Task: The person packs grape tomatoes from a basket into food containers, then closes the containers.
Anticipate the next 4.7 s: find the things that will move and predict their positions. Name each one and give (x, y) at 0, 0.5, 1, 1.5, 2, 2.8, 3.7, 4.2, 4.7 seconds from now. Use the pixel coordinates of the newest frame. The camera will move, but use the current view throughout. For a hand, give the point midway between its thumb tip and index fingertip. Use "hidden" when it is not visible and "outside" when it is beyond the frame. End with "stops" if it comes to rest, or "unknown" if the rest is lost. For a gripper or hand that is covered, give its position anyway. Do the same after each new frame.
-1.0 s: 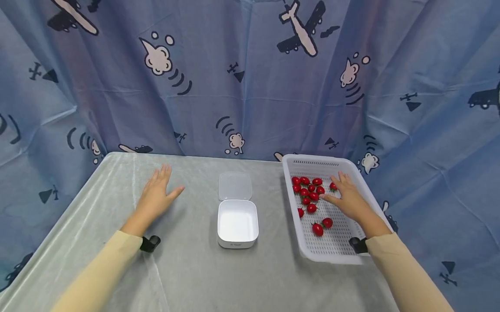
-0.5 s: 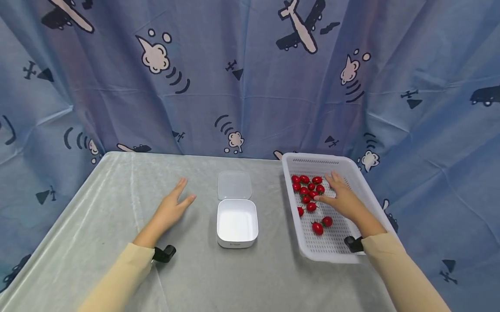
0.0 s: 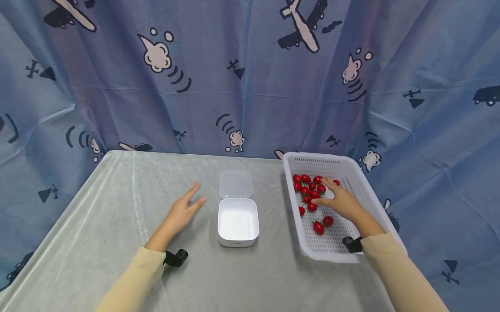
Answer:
red grape tomato: (302, 211) (302, 211) (302, 211) (302, 211) (302, 211) (302, 211) (301, 209) (301, 202) (309, 191)
left hand: (211, 190) (220, 198) (225, 201) (228, 203) stops
right hand: (324, 189) (318, 194) (317, 193) (315, 196) (312, 198) (306, 204) (304, 209) (308, 202) (317, 190)

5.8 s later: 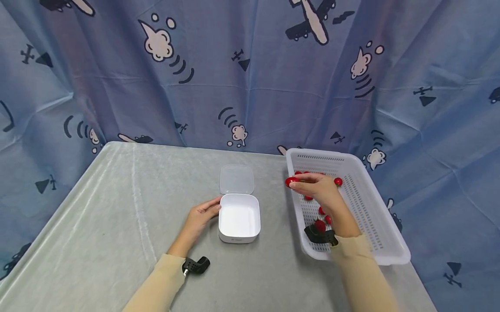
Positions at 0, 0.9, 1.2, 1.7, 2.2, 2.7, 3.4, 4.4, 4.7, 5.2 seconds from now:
red grape tomato: (291, 182) (261, 191) (251, 193) (238, 199) (231, 205) (227, 210) (226, 214) (224, 216) (231, 217) (231, 217)
right hand: (300, 179) (271, 190) (261, 191) (246, 199) (238, 205) (234, 211) (233, 214) (234, 210) (238, 206) (250, 208)

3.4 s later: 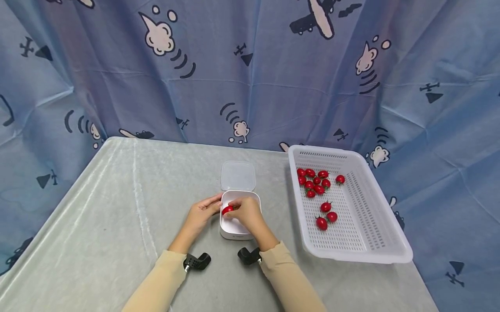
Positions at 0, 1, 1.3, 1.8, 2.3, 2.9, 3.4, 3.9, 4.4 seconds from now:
right hand: (234, 212) (236, 207) (239, 204) (252, 206) (269, 197) (302, 178) (324, 178) (328, 177) (329, 179)

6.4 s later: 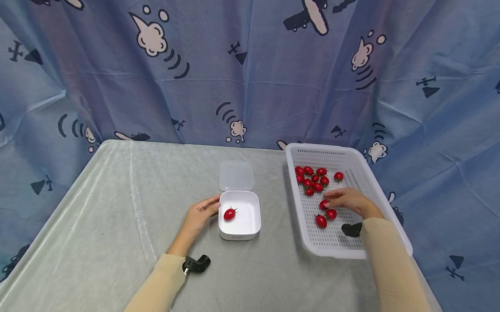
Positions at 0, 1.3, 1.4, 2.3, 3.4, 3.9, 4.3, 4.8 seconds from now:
red grape tomato: (324, 205) (318, 200) (317, 196) (308, 187) (284, 186) (270, 186) (257, 188) (246, 188)
right hand: (331, 198) (323, 196) (324, 192) (318, 184) (292, 183) (280, 183) (267, 185) (256, 186)

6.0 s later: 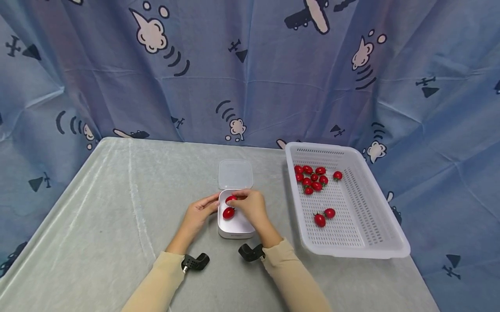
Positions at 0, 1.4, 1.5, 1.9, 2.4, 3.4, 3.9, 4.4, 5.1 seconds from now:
right hand: (238, 199) (238, 201) (241, 199) (260, 186) (290, 177) (320, 174) (323, 175) (323, 179) (318, 183)

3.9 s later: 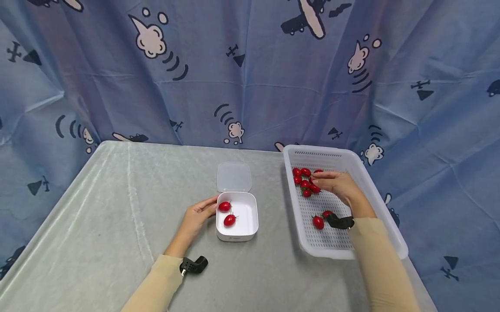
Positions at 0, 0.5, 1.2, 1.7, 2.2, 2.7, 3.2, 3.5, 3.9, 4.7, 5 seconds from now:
red grape tomato: (307, 192) (307, 192) (307, 192) (306, 196) (305, 196) (305, 185) (300, 177) (291, 178) (275, 183) (246, 189) (239, 191)
right hand: (321, 177) (320, 181) (316, 185) (313, 192) (311, 194) (313, 181) (308, 173) (298, 176) (284, 181) (255, 186) (247, 190)

